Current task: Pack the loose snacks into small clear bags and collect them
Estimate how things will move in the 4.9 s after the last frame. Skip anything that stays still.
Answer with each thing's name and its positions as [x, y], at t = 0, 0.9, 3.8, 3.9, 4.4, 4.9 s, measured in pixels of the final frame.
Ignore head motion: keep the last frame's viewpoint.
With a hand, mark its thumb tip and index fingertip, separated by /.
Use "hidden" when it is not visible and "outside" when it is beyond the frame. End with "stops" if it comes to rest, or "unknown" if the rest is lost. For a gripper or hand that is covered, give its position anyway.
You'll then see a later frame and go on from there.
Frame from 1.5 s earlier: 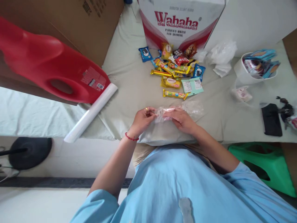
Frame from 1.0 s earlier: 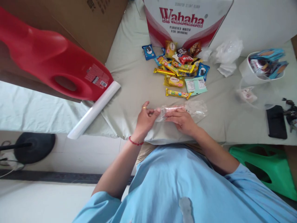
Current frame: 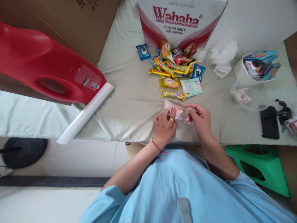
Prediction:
pink snack wrapped in clear bag: [177, 113] [179, 113] [263, 91] [251, 95] [248, 93] [247, 93]
left hand: [174, 121]/[175, 109] [177, 116]/[175, 109] [154, 127]/[155, 129] [155, 128]/[156, 130] [158, 131]/[160, 133] [143, 126]/[146, 124]
right hand: [187, 107]/[184, 107] [188, 122]/[196, 109] [269, 85]/[263, 81] [255, 89]/[250, 85] [253, 88]/[248, 90] [251, 96]/[246, 92]

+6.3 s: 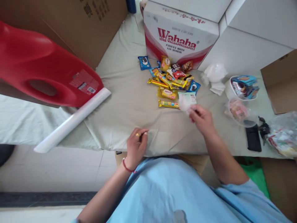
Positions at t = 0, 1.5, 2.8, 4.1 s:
small clear plastic bag: [187, 103] [177, 130] [168, 125] [161, 129]
left hand: [147, 132]/[151, 131] [163, 125]/[166, 126] [154, 129]/[150, 124] unknown
right hand: [189, 108]/[187, 110] [201, 126]/[196, 127] [156, 131]/[155, 128] [185, 119]/[187, 122]

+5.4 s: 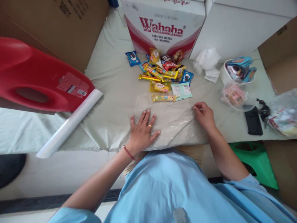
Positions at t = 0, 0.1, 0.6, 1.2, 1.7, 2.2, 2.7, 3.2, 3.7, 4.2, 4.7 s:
small clear plastic bag: [167, 122] [168, 122] [166, 121] [166, 122] [166, 121] [163, 123] [161, 126] [162, 125] [160, 125] [159, 126] [158, 127]
red and white snack packet: [169, 65] [169, 65] [169, 65] [169, 65] [180, 65] [162, 114] [177, 124] [157, 120] [160, 120] [158, 123] [156, 127]
left hand: [158, 131]/[155, 116] [157, 131]/[153, 116] [155, 128]/[155, 116] [155, 128]/[155, 117] [154, 126]/[151, 113] [157, 128]/[146, 112] [149, 129]/[145, 116] [148, 128]/[142, 115] [136, 128]/[136, 116] [141, 130]/[138, 118] [139, 130]/[137, 117]
right hand: [195, 107]/[195, 107] [194, 107]/[193, 107] [174, 58]/[179, 63] [170, 65]/[169, 60] [181, 60]/[178, 55] [158, 105]/[157, 102] [178, 128]/[173, 118] [160, 123]/[152, 115] [181, 144]/[177, 140] [160, 125]/[152, 118] [161, 132]/[154, 122]

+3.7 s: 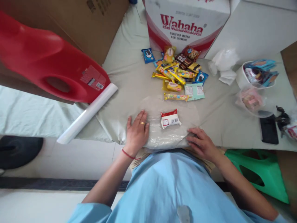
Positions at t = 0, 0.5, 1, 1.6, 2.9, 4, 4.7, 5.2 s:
small clear plastic bag: [170, 124] [169, 125] [168, 125] [169, 121] [167, 120] [174, 116] [172, 119] [168, 121]
red and white snack packet: [170, 119] [167, 121] [167, 125] [168, 124] [167, 122] [168, 120] [169, 121] [165, 120]
long yellow snack bar: [176, 97] [176, 97] [176, 97] [176, 97] [176, 97] [176, 97] [176, 103] [176, 105]
left hand: [147, 124]/[147, 113] [151, 126]/[149, 115] [149, 126]/[148, 113] [142, 125]/[145, 119] [146, 117]/[145, 113] [164, 128]/[169, 122] [161, 120]/[161, 117] [156, 117]/[143, 104]
right hand: [190, 144]/[186, 140] [170, 124]/[163, 116] [171, 131]/[165, 120] [191, 138]/[186, 137] [188, 116]/[186, 116] [166, 116]/[165, 117] [165, 102]/[164, 99] [165, 128]/[158, 129]

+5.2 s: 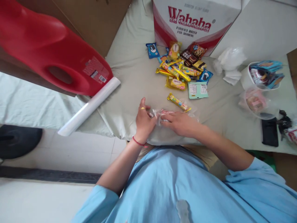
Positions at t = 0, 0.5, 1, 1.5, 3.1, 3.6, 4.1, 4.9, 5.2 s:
small clear plastic bag: [170, 118] [171, 117] [175, 116] [176, 117] [276, 102] [258, 98] [258, 100] [258, 104] [258, 104]
red and white snack packet: [167, 116] [170, 117] [171, 115] [171, 116] [275, 103] [255, 100] [257, 101] [259, 104] [259, 104]
small clear plastic bag: hidden hidden hidden hidden hidden hidden [225, 61] [210, 83] [183, 115]
left hand: [158, 113]/[146, 99] [155, 115]/[151, 112] [172, 125]/[178, 118] [172, 128]/[176, 120] [161, 122]/[158, 120] [138, 115]/[139, 115] [140, 116]/[142, 117] [140, 118]/[142, 120] [173, 114]/[176, 118]
right hand: [167, 125]/[159, 125] [170, 130]/[160, 124] [179, 125]/[172, 120] [189, 120]/[189, 120] [284, 100]/[280, 90] [255, 96]/[259, 90] [221, 69]/[222, 74] [225, 92]/[222, 96] [194, 125]/[194, 128]

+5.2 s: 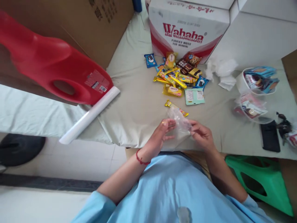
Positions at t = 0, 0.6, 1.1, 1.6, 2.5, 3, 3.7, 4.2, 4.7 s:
small clear plastic bag: [179, 121] [174, 125] [176, 122] [171, 128] [165, 128] [171, 125] [167, 130] [171, 128] [165, 127]
left hand: [168, 121]/[173, 125] [177, 126]/[171, 127] [167, 125]/[162, 127] [164, 127]/[158, 129] [149, 115]/[148, 120] [171, 127]/[167, 131] [132, 123]/[126, 124] [156, 124]/[156, 112] [156, 124]/[155, 113]
right hand: [190, 131]/[191, 134] [177, 133]/[176, 131] [191, 129]/[190, 132] [183, 123]/[178, 121] [180, 135]/[177, 126] [174, 125]/[175, 129] [190, 124]/[191, 129] [202, 124]/[198, 124] [179, 115]/[178, 106]

